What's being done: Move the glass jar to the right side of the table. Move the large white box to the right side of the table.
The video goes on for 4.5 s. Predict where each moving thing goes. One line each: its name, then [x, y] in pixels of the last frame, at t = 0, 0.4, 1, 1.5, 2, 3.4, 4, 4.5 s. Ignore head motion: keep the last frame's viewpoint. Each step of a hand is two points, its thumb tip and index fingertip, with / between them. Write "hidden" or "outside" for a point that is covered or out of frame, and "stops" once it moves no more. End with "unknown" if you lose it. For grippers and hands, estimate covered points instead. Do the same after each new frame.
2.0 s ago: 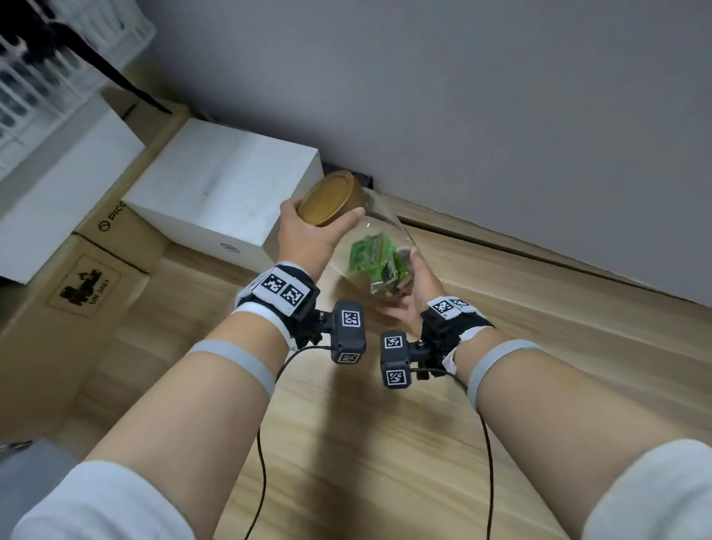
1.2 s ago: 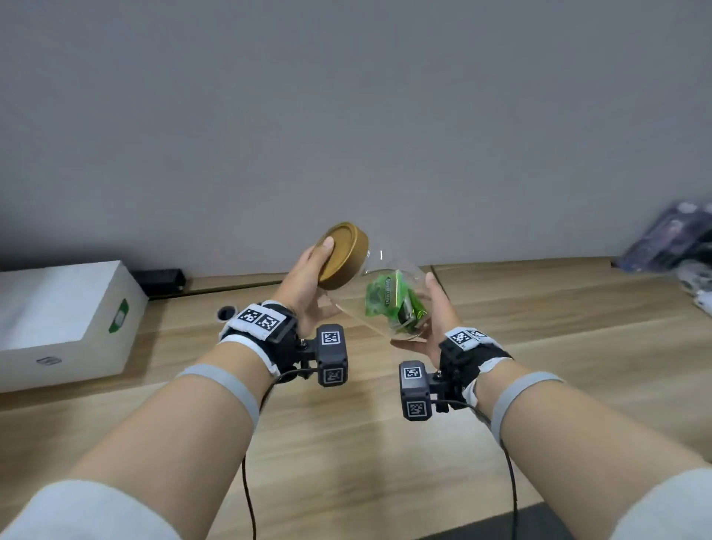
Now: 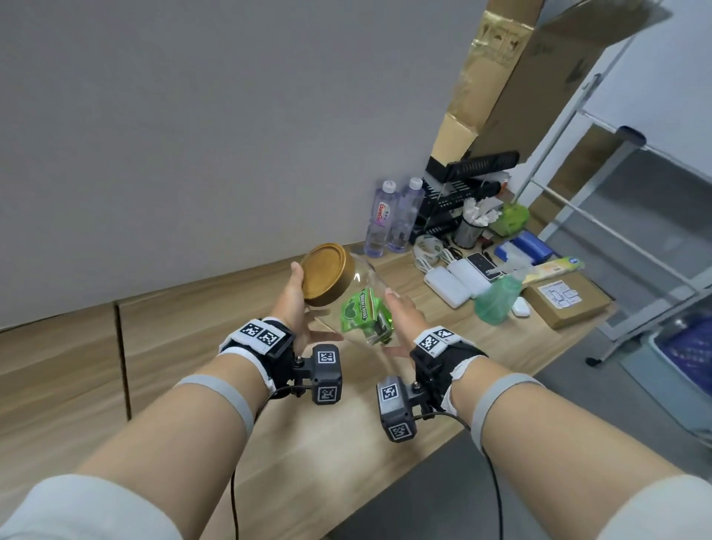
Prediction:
glass jar with gold lid: [349, 296] [343, 277] [346, 251] [349, 235] [349, 235] hidden hidden hidden
left hand: [298, 263]/[333, 285] [302, 237]/[322, 266] [334, 217]/[325, 229] [341, 232]/[325, 237] [137, 377]/[135, 373] unknown
right hand: [385, 286]/[391, 299] [365, 272]/[367, 282] [374, 247]/[367, 251] [369, 262]/[365, 266] [226, 347]/[222, 351] outside outside outside

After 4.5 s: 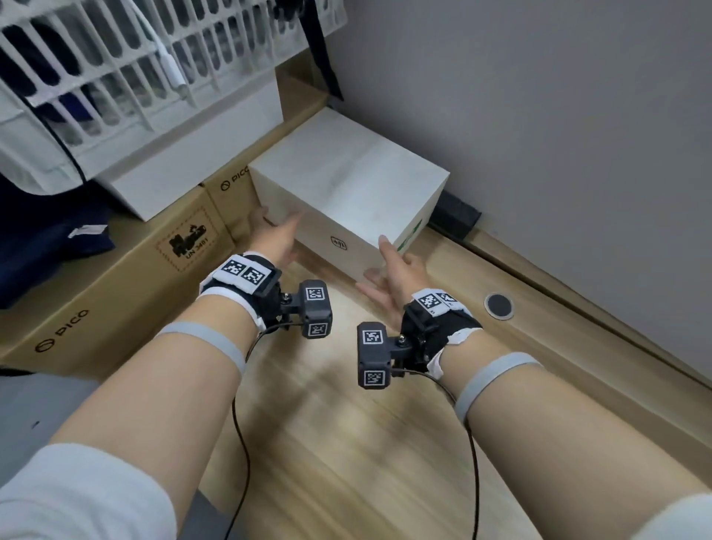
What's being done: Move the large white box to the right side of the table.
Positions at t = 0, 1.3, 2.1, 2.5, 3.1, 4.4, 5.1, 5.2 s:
large white box: [348, 191] [357, 213] [357, 214] [401, 245] outside outside outside outside
left hand: [305, 207]/[272, 209] [240, 222]/[246, 240] [267, 189]/[274, 210] [306, 211]/[310, 230] outside outside outside outside
right hand: [376, 237]/[396, 250] [430, 249]/[407, 256] [448, 229]/[430, 240] [518, 277]/[496, 291] outside outside outside outside

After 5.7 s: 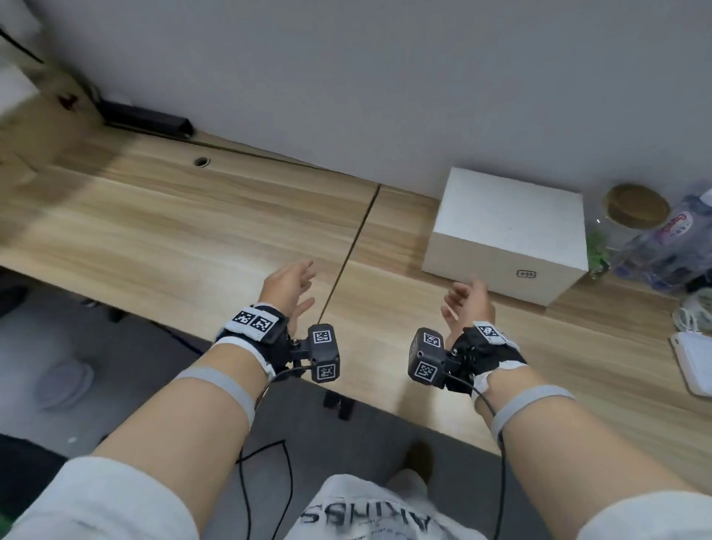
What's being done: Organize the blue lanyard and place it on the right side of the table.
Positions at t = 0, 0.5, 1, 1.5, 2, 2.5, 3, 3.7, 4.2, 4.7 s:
blue lanyard with badge holder: hidden hidden [194, 347] [194, 347] [194, 347] [190, 342] [186, 337] [125, 363] [55, 410] [59, 458]
left hand: [308, 266]/[314, 265] [57, 355]/[81, 347] [13, 430]/[30, 417] [54, 387]/[64, 381] [72, 336]/[82, 328] [125, 308]/[141, 311] [113, 318]/[109, 327] [38, 336]/[33, 340] outside outside
right hand: [468, 277]/[451, 287] [254, 313]/[240, 326] [182, 320]/[176, 332] [163, 322]/[165, 325] [114, 312]/[121, 310] [139, 321]/[129, 280] [144, 317]/[125, 275] [43, 325]/[55, 329] outside outside

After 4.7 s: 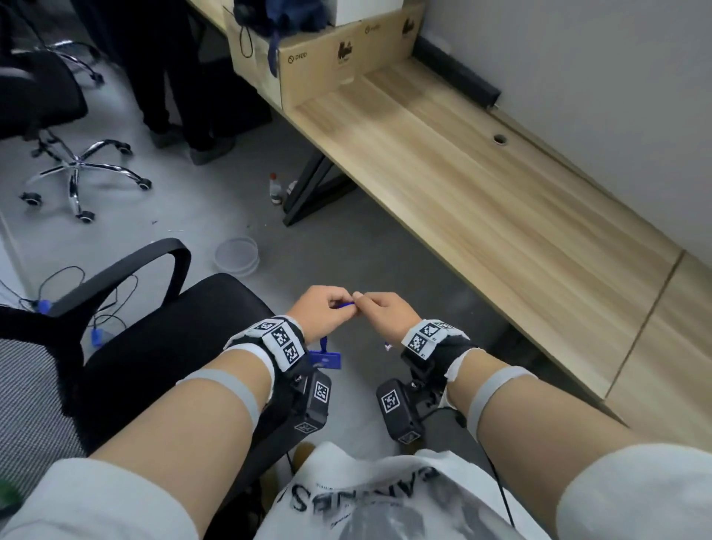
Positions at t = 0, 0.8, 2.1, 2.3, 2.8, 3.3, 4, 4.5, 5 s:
blue lanyard with badge holder: [326, 347] [440, 308] [568, 231] [594, 233] [609, 271] [668, 236] outside outside outside
left hand: [356, 309]/[354, 315] [517, 255]/[516, 270] [691, 233]/[685, 236] outside/[709, 240] [698, 267]/[704, 265] outside outside outside outside
right hand: [356, 294]/[355, 319] [513, 258]/[522, 281] [675, 266]/[674, 279] [706, 270]/[707, 285] outside outside outside outside outside

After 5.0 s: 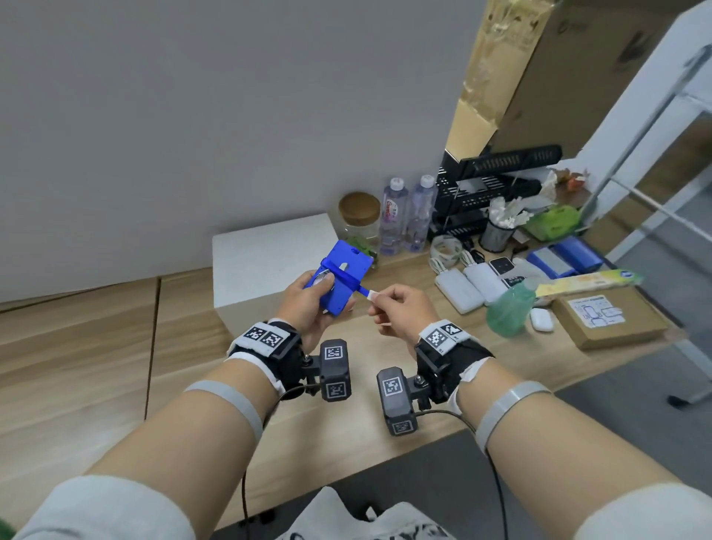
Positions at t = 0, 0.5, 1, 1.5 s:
blue lanyard with badge holder: [342, 276] [427, 287] [448, 308] [429, 305]
left hand: [332, 279]/[337, 275] [415, 296]/[421, 291] [441, 310]/[431, 302] [425, 310]/[420, 307]
right hand: [372, 295]/[375, 302] [428, 302]/[422, 308] [451, 308]/[445, 311] [465, 305]/[458, 309]

